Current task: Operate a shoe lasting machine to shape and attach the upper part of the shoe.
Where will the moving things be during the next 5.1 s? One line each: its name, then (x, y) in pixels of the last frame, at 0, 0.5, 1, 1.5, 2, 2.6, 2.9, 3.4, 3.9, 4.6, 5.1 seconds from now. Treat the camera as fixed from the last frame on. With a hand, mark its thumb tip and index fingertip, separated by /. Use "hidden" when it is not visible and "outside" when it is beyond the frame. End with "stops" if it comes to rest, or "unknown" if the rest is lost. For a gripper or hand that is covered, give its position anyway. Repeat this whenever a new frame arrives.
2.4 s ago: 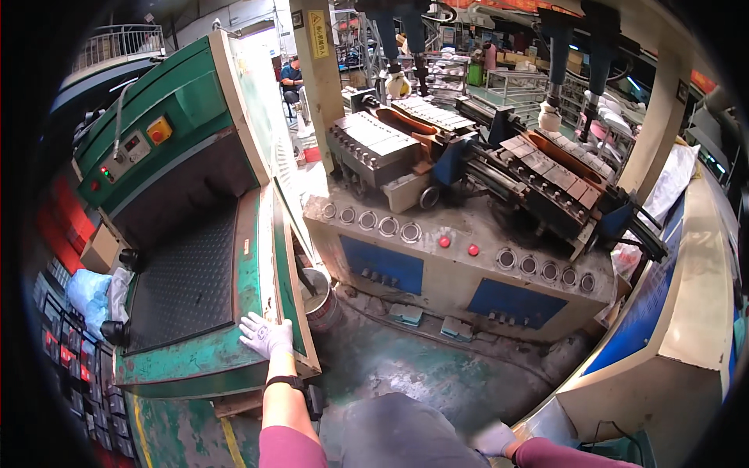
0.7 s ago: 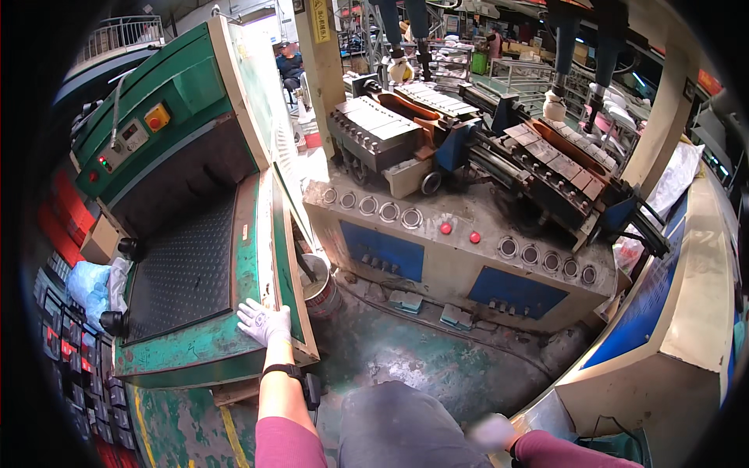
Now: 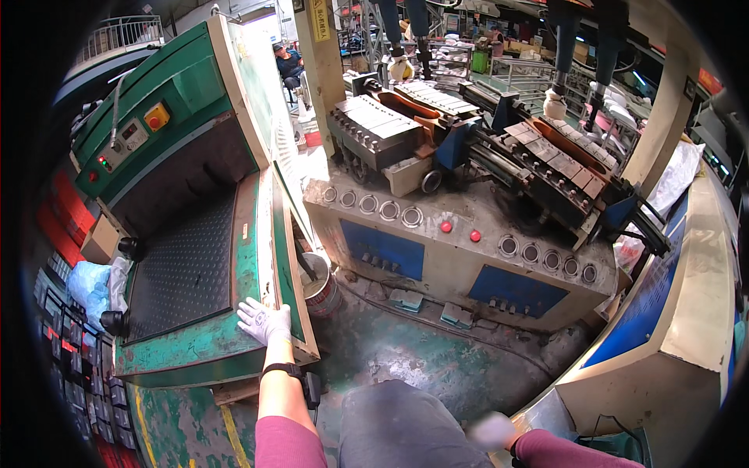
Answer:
right hand: (473, 432)/(484, 434) (473, 433)/(483, 434) (471, 433)/(482, 434) (468, 433)/(477, 434) (469, 435)/(472, 434) (474, 430)/(478, 430) (476, 433)/(480, 432) (500, 409)/(519, 397) (492, 410)/(500, 404) stops

